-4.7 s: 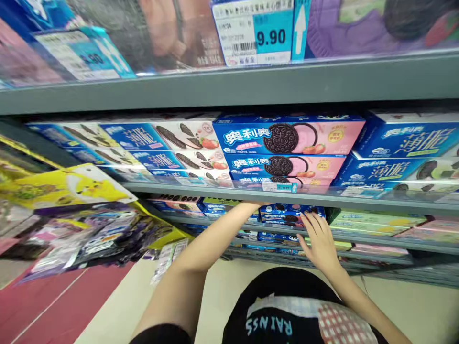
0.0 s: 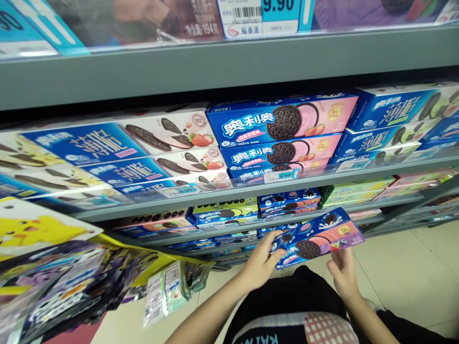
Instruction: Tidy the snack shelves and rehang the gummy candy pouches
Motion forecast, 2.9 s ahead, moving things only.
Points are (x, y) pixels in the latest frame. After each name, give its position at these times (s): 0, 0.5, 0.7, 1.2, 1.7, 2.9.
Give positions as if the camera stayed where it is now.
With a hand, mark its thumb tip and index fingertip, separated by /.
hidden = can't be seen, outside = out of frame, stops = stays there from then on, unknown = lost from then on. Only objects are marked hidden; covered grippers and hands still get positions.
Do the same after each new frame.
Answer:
blue and pink Oreo box: (316, 238) (297, 231) (280, 208) (290, 196) (294, 196) (294, 194)
left hand: (284, 249)/(285, 236) (273, 252)/(267, 227) (260, 226)/(253, 208) (270, 202)/(263, 200) (273, 201)/(267, 197) (264, 206)/(258, 195)
right hand: (325, 261)/(335, 234) (329, 244)/(337, 222) (329, 240)/(341, 214) (346, 233)/(353, 213) (334, 225)/(337, 206) (317, 223)/(328, 194)

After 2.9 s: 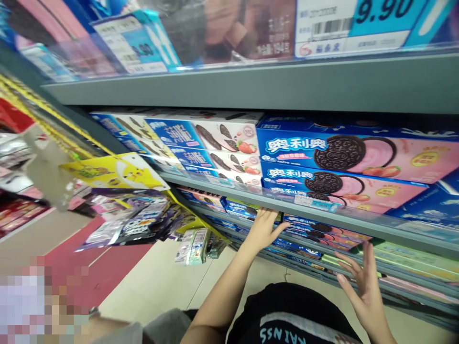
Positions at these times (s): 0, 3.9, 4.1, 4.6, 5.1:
blue and lime green Oreo box: (240, 205) (243, 209) (235, 211) (217, 246) (224, 253)
left hand: (286, 224)/(283, 208) (248, 199)/(247, 193) (243, 205)/(245, 197) (209, 250)/(214, 227) (225, 256)/(236, 237)
right hand: (341, 273)/(371, 246) (251, 236)/(253, 215) (250, 234)/(253, 214) (255, 266)/(265, 238) (254, 260)/(265, 248)

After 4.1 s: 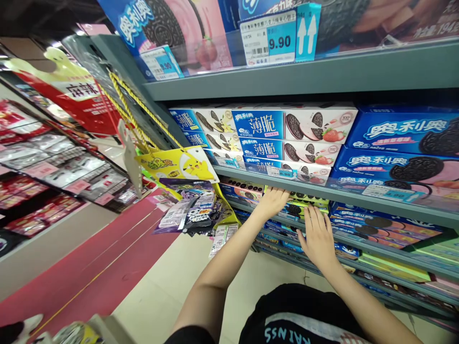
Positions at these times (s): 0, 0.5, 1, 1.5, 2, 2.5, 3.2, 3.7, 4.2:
blue and lime green Oreo box: (300, 201) (308, 230) (312, 237) (324, 259) (296, 242) (289, 256) (309, 295) (297, 276) (277, 214)
left hand: (289, 199)/(290, 192) (278, 238)/(282, 215) (291, 244)/(296, 228) (301, 277)/(300, 228) (273, 227)/(271, 216) (288, 281)/(284, 225) outside (243, 252)/(250, 223) (254, 218)/(246, 200)
right hand: (301, 227)/(304, 208) (316, 256)/(320, 230) (318, 250)/(322, 240) (331, 269)/(328, 246) (327, 256)/(317, 233) (312, 302)/(298, 252) (319, 241)/(294, 255) (331, 277)/(311, 243) (331, 253)/(336, 218)

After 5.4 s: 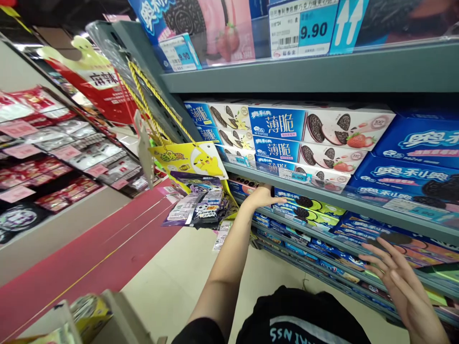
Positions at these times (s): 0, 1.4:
right hand: (389, 263)/(378, 239) (320, 245)/(326, 225)

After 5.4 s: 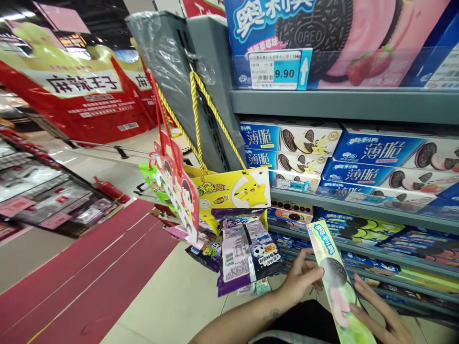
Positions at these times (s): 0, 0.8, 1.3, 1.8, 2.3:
pastel pink and green Oreo box: (339, 282) (309, 230) (300, 219) (290, 210) (288, 210)
left hand: (321, 270)/(318, 257) (293, 238)/(287, 222) (293, 243)/(287, 224) (293, 247)/(289, 226) (294, 249)/(290, 225)

